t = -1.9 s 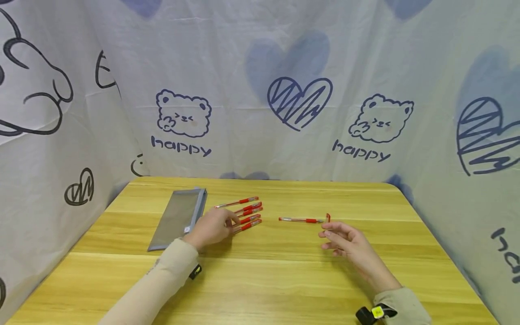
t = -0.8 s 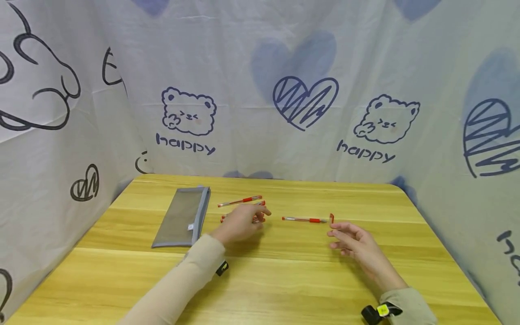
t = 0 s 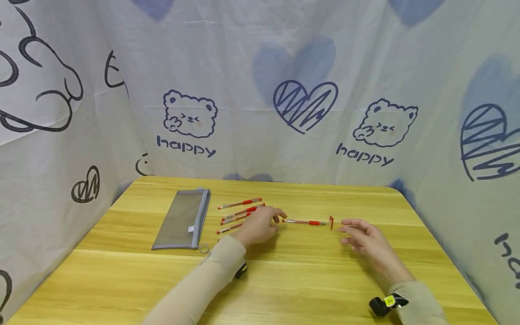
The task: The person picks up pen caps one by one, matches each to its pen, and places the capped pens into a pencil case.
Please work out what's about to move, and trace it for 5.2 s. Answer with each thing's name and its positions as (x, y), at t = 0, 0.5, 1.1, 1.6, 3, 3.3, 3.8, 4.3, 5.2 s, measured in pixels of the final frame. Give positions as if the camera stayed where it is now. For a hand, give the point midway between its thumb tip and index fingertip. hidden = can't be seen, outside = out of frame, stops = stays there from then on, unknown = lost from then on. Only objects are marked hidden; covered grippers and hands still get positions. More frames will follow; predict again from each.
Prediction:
red gel pen: (305, 222) (305, 222) (305, 222) (305, 222) (304, 225) (302, 226) (299, 224) (295, 225) (290, 229)
left hand: (279, 220) (287, 217) (294, 216) (298, 217) (297, 222) (295, 223) (292, 224) (290, 224) (279, 229)
right hand: (336, 221) (337, 216) (340, 211) (339, 208) (337, 206) (336, 207) (332, 209) (327, 210) (322, 215)

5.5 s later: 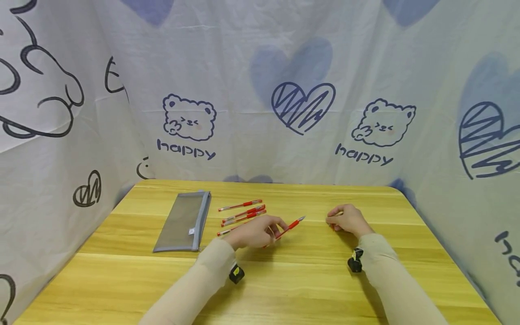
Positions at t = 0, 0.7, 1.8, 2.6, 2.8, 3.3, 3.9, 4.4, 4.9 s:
red gel pen: (286, 230) (279, 233) (273, 237) (272, 243) (272, 244) (272, 247) (272, 248) (274, 248) (277, 251)
clear pen cap with red clip: (329, 219) (330, 218) (319, 215) (307, 219) (306, 220) (303, 222) (296, 230) (293, 232) (293, 233)
left hand: (276, 232) (269, 235) (270, 238) (270, 242) (270, 243) (270, 245) (271, 245) (274, 246) (276, 249)
right hand: (322, 216) (322, 214) (314, 206) (307, 210) (306, 211) (303, 214) (297, 219) (294, 221) (293, 221)

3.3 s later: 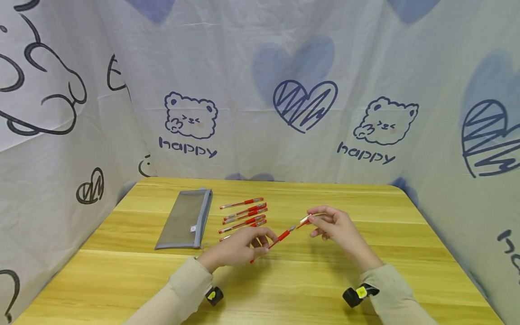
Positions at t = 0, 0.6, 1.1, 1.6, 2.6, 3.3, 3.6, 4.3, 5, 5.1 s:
red gel pen: (273, 245) (273, 246) (275, 245) (278, 248) (280, 249) (275, 245) (271, 242) (258, 235) stops
clear pen cap with red clip: (304, 220) (297, 228) (294, 230) (294, 231) (293, 232) (292, 231) (290, 230) (276, 225) stops
left hand: (271, 243) (272, 243) (275, 244) (277, 247) (279, 247) (275, 243) (270, 241) (257, 234) (255, 232) (254, 231)
right hand: (305, 213) (299, 217) (295, 219) (294, 219) (293, 221) (293, 221) (295, 220) (304, 222) (317, 219) (318, 218)

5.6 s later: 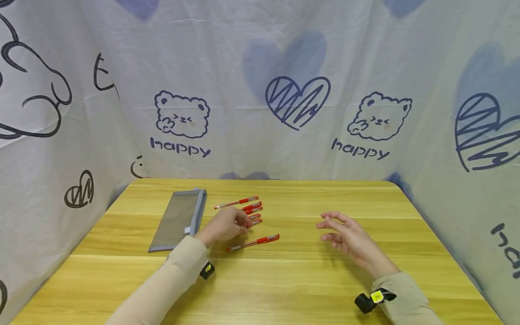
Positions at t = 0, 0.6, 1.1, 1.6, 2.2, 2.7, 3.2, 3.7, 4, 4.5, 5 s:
left hand: (248, 227) (247, 224) (240, 219) (229, 214) (213, 210) (200, 208) (198, 209) (196, 210) (194, 211) (193, 212) (190, 213)
right hand: (318, 214) (318, 214) (316, 214) (317, 214) (318, 216) (318, 218) (318, 218) (317, 219) (317, 219) (310, 222) (290, 222)

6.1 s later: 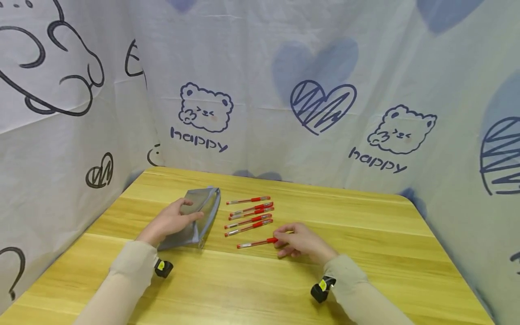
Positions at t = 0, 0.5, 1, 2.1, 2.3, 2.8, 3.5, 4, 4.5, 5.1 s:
red gel pen: (262, 243) (272, 249) (278, 248) (287, 249) (289, 249) (289, 247) (280, 234) (273, 228) (253, 221) (232, 213)
clear pen cap with red clip: hidden (282, 235) (287, 231) (291, 233) (291, 233) (286, 226) (279, 215) (276, 211) (257, 203) (239, 197)
right hand: (272, 230) (275, 231) (277, 233) (283, 232) (284, 233) (281, 228) (276, 217) (272, 212) (254, 206) (237, 200)

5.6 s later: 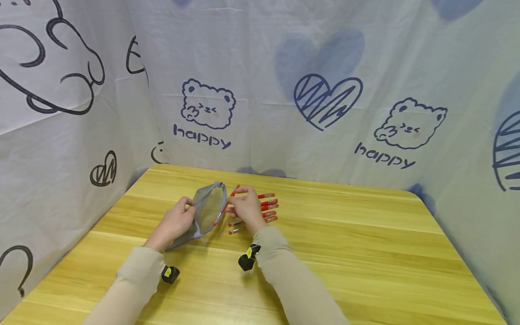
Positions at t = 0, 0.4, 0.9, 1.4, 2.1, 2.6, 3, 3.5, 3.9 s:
red gel pen: (227, 205) (219, 207) (214, 210) (214, 214) hidden hidden hidden hidden hidden
clear pen cap with red clip: (236, 190) (229, 191) (224, 195) hidden hidden hidden hidden hidden hidden
right hand: (231, 193) (225, 194) (222, 195) (225, 197) (241, 199) (250, 201) (255, 203) (262, 208) (262, 213)

